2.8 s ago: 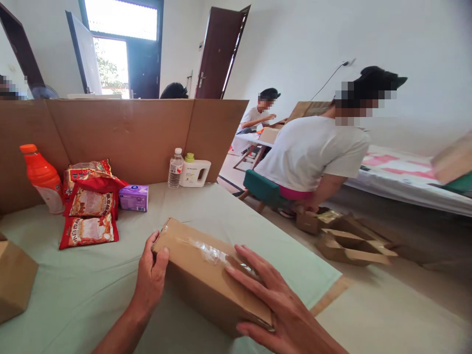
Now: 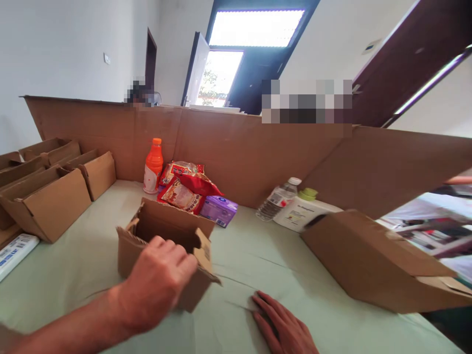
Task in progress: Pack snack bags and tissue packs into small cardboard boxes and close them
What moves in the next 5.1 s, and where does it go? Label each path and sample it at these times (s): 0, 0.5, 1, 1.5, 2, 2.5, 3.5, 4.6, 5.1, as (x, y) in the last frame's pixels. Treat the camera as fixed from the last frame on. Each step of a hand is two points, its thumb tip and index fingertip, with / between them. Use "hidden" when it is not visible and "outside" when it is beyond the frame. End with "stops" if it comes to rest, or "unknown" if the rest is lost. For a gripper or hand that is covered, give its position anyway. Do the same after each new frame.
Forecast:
cardboard box with torn flaps: (166, 251) (206, 257) (199, 256) (194, 249) (188, 251) (181, 253) (174, 245) (183, 241) (182, 238)
purple tissue pack: (219, 209) (219, 209) (219, 209) (219, 209) (220, 208) (254, 203) (174, 252) stops
left hand: (178, 264)/(187, 272) (171, 261)/(182, 253) (149, 262)/(163, 265) (138, 265)/(153, 258) unknown
right hand: (256, 313)/(249, 298) (268, 281)/(255, 265) (243, 282)/(219, 263) (244, 249)/(233, 252) (218, 209)/(225, 199) (265, 240)/(260, 231) (247, 254)/(244, 251) (212, 271)/(204, 245) (222, 239)/(209, 231)

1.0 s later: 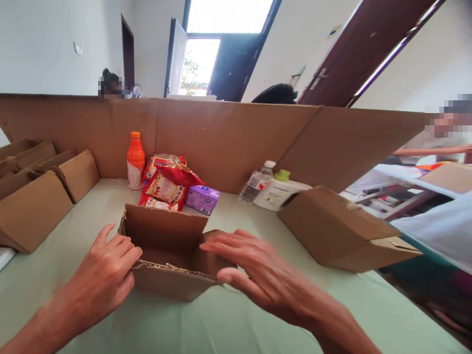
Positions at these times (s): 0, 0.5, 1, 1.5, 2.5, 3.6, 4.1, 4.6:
cardboard box with torn flaps: (168, 254) (165, 247) (158, 249) (150, 252) (138, 246) (148, 241) (145, 239) (137, 238)
purple tissue pack: (202, 200) (202, 200) (202, 200) (224, 192) (150, 251) (150, 251) (150, 251) hidden
left hand: (125, 265)/(140, 265) (115, 269)/(130, 260) unknown
right hand: (211, 273)/(196, 256) (217, 239)/(209, 242) (200, 200)/(206, 190) (236, 227)/(233, 219) (218, 244)/(217, 240) (190, 265)/(182, 239) (197, 232)/(188, 225) (181, 251)/(175, 242)

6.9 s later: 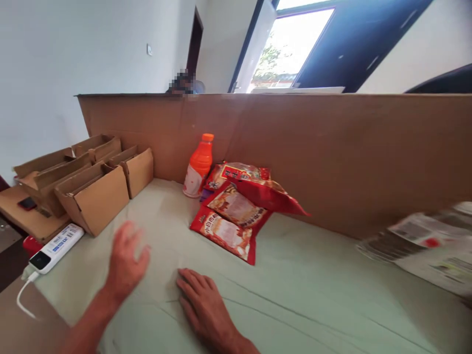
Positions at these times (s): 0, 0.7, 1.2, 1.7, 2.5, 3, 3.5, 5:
small cardboard box: (94, 197) (170, 233) (225, 267) (220, 268) (206, 255) (235, 269) (227, 279) (259, 283)
red snack bag: (273, 196) (273, 196) (273, 196) (286, 191) outside outside (220, 243) (234, 257)
left hand: (144, 247)/(146, 232) (139, 249)/(147, 245) (169, 278)/(155, 238) (174, 281)/(164, 244) (176, 277)/(166, 253) (181, 271)/(186, 244) (184, 266)/(199, 269) (196, 258)/(197, 238)
right hand: (189, 299)/(178, 284) (224, 271)/(216, 262) (293, 258)/(287, 251) (293, 193)/(293, 190) (360, 345)/(339, 318) outside (257, 252)/(280, 276) (289, 289)/(286, 253)

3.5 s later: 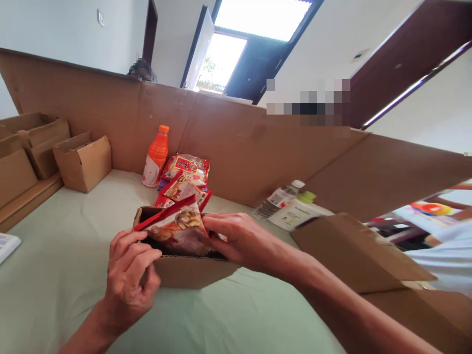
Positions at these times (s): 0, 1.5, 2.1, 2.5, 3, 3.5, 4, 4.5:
small cardboard box: (184, 261) (201, 256) (194, 252) (201, 260) (352, 251) (326, 241) stops
small cardboard box: (83, 162) (83, 162) (83, 162) (83, 162) (83, 162) (83, 162) (94, 159) (91, 162)
red snack bag: (177, 229) (188, 239) hidden hidden hidden hidden hidden hidden
left hand: (146, 258)/(160, 257) (157, 247)/(157, 228) (147, 240)/(157, 233) (154, 243)/(155, 226) (170, 275)/(172, 268) (167, 287)/(177, 280) (94, 176)/(91, 160) (78, 177)/(80, 177)
right hand: (205, 231)/(219, 246) (224, 254)/(222, 227) (206, 263)/(194, 226) (219, 291)/(201, 240) (341, 254)/(363, 245) (317, 244)/(319, 236) (197, 272)/(191, 259) (197, 269)/(191, 256)

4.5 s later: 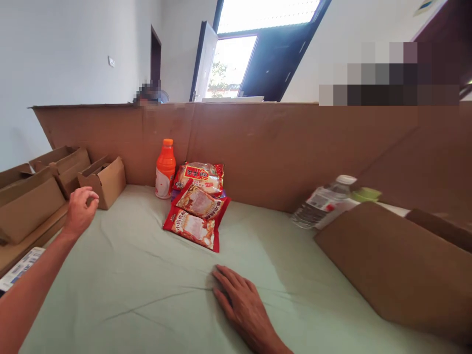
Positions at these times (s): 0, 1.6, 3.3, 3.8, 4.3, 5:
small cardboard box: (105, 182) (128, 245) (200, 272) (194, 277) (188, 282) (198, 287)
red snack bag: (200, 203) (200, 203) (202, 197) (247, 236) (206, 276) (176, 281)
left hand: (94, 196)/(96, 196) (78, 241)/(79, 247) (155, 298)/(152, 232) unknown
right hand: (217, 289)/(210, 274) (218, 289)/(212, 276) (216, 200)/(213, 201) (259, 260)/(271, 277) (235, 282)/(250, 306) (202, 281)/(187, 279)

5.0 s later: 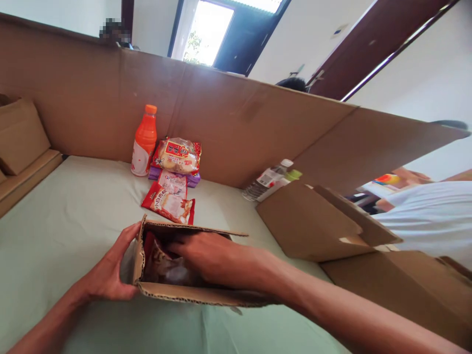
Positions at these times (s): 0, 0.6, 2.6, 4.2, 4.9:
small cardboard box: (192, 267) (190, 254) (358, 289) (334, 268) (334, 268)
small cardboard box: hidden hidden hidden (57, 221) (168, 236)
red snack bag: (166, 264) (194, 262) hidden hidden hidden
left hand: (145, 288)/(143, 225) (150, 280)/(150, 233) (145, 253)/(145, 243) outside/(4, 239) (115, 268)/(98, 225)
right hand: (190, 258)/(173, 258) (250, 250)/(220, 235) (413, 300)/(436, 293) (159, 245)/(150, 238) (212, 240)/(189, 235)

